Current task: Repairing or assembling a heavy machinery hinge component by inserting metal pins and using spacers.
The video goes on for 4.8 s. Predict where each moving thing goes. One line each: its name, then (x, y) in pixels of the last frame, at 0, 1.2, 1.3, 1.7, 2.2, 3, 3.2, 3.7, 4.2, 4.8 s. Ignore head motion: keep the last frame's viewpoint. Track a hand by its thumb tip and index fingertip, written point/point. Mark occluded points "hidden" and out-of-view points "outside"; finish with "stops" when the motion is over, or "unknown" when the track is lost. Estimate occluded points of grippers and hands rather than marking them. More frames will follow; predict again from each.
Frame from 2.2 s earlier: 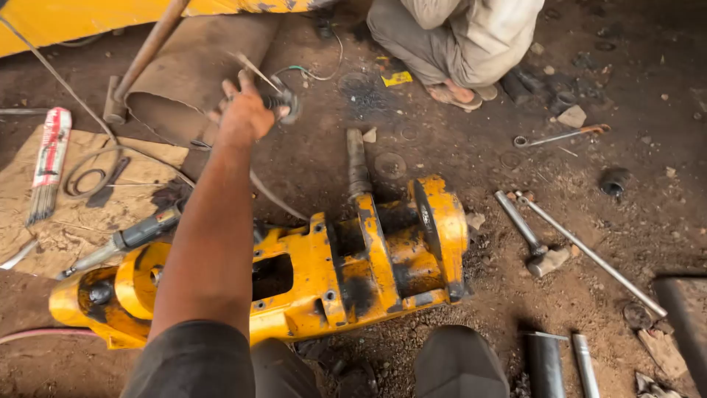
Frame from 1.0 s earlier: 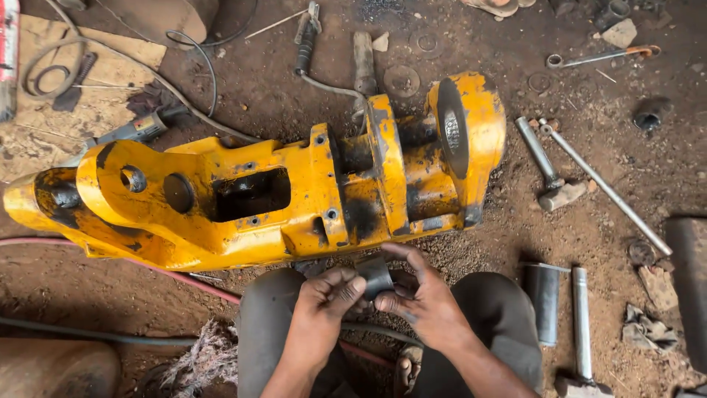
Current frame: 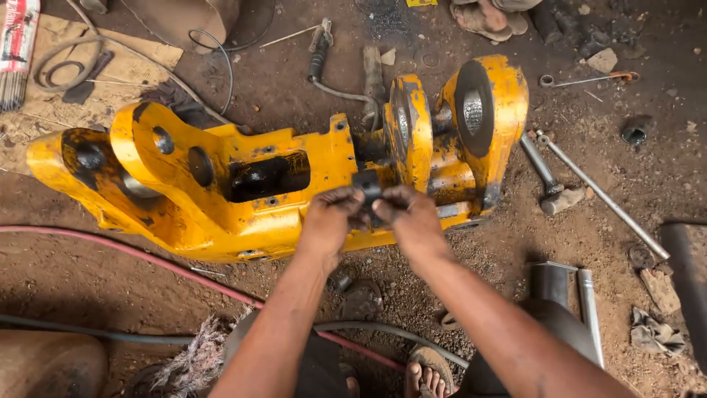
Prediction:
short dark metal bushing with side hole: (367, 190) (367, 213) (365, 213) (362, 209) (362, 209) (364, 211) (367, 212) (370, 216) (355, 200) (358, 202)
left hand: (360, 192)/(368, 195) (325, 171)/(319, 171) (323, 167)/(318, 168) (326, 161)/(318, 160) (304, 180)/(281, 153) (298, 175)/(283, 159) (297, 174)/(282, 159) (301, 172)/(282, 158) (297, 175)/(280, 160) (307, 175)/(284, 158)
right hand: (376, 208)/(376, 206) (371, 223)/(364, 218) (370, 224)/(363, 216) (366, 220)/(359, 211) (368, 221)/(358, 218) (367, 219)/(357, 216) (370, 223)/(365, 214) (372, 223)/(365, 227) (325, 224)/(368, 192) (321, 228)/(360, 194)

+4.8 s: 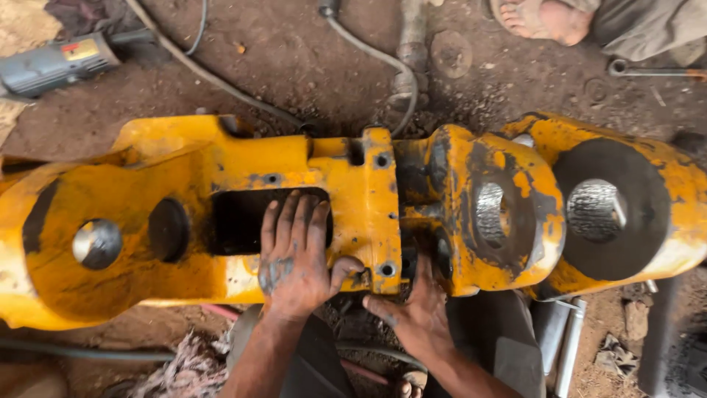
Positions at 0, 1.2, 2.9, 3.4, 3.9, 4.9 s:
short dark metal bushing with side hole: (410, 260) (428, 290) stops
right hand: (363, 299)/(411, 243) (452, 360)/(459, 335) unknown

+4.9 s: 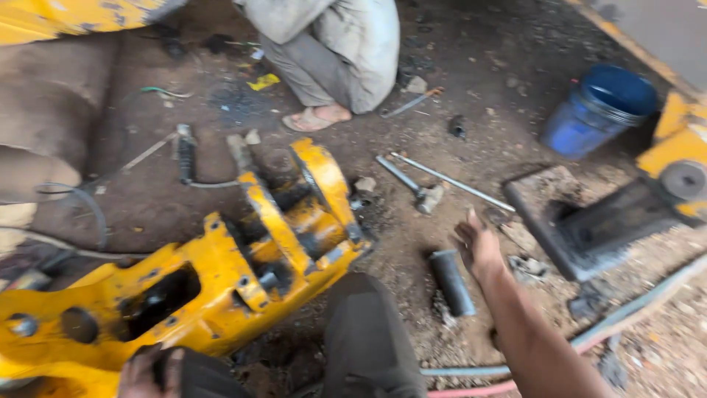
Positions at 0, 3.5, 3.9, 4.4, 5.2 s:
left hand: (179, 354)/(159, 347) (167, 308)/(227, 291) (157, 309)/(189, 297) (247, 332)/(235, 326) (257, 322)/(251, 323)

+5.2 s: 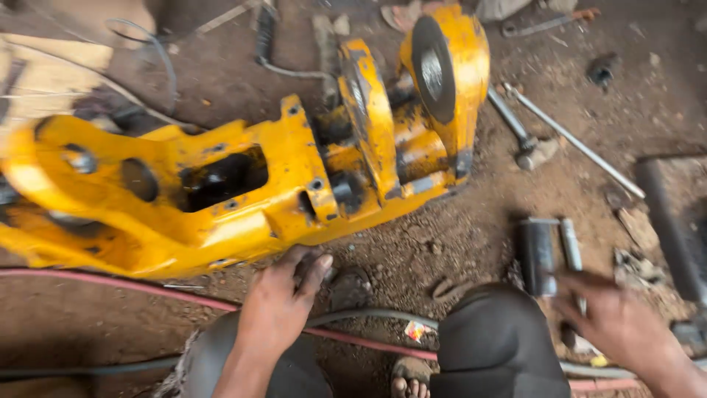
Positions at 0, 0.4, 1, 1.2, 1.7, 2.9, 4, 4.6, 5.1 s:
short dark metal bushing with side hole: (344, 190) (344, 190) (344, 190) (344, 190) (344, 190) (344, 190) (330, 204) (337, 206) (337, 206)
left hand: (325, 261)/(315, 258) (358, 280)/(333, 273) (356, 301)/(335, 275) (360, 299)/(344, 281) (401, 279)/(402, 275) (363, 298)/(343, 279) (248, 196)/(233, 207) (256, 200)/(241, 213) (260, 200)/(242, 213)
right hand: (551, 308)/(548, 280) (375, 363)/(359, 319) (395, 356)/(385, 311) (401, 340)/(397, 299) (424, 297)/(422, 280) (391, 346)/(385, 306) (344, 220)/(349, 201) (343, 216)/(338, 222) (342, 220)/(335, 221)

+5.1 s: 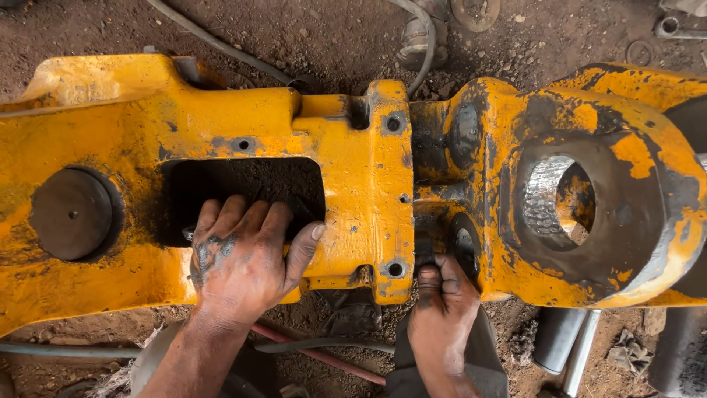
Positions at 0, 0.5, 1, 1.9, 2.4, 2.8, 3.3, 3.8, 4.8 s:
short dark metal bushing with side hole: (426, 250) (425, 246) (426, 251) (433, 254) (453, 297) stops
left hand: (320, 226)/(279, 227) (326, 237)/(281, 223) (327, 237)/(285, 224) (339, 244)/(300, 211) (315, 238)/(277, 205) (317, 255)/(284, 220) outside/(412, 364) (418, 276)/(392, 260) (428, 299)/(395, 261)
right hand: (423, 266)/(413, 263) (428, 265)/(417, 264) (429, 265)/(417, 269) (370, 287)/(416, 242) outside/(485, 348) outside outside outside outside

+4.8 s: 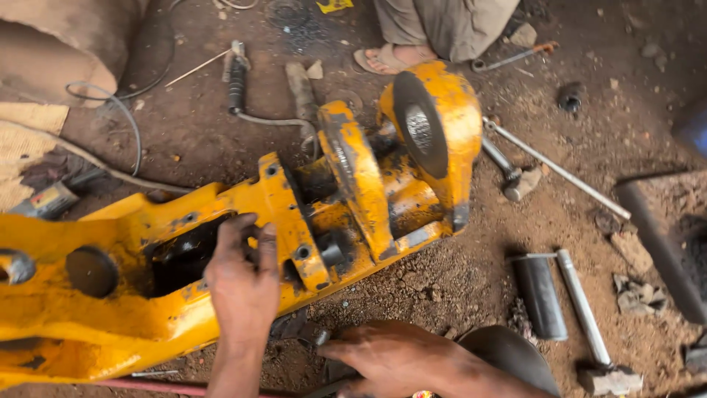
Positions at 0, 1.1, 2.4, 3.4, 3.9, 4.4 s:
left hand: (269, 229)/(250, 220) (265, 174)/(302, 157) (205, 179)/(241, 178) (308, 304)/(295, 294) stops
right hand: outside/(322, 351) outside/(327, 355) outside/(315, 374) outside/(338, 397) outside/(334, 397) outside/(333, 393)

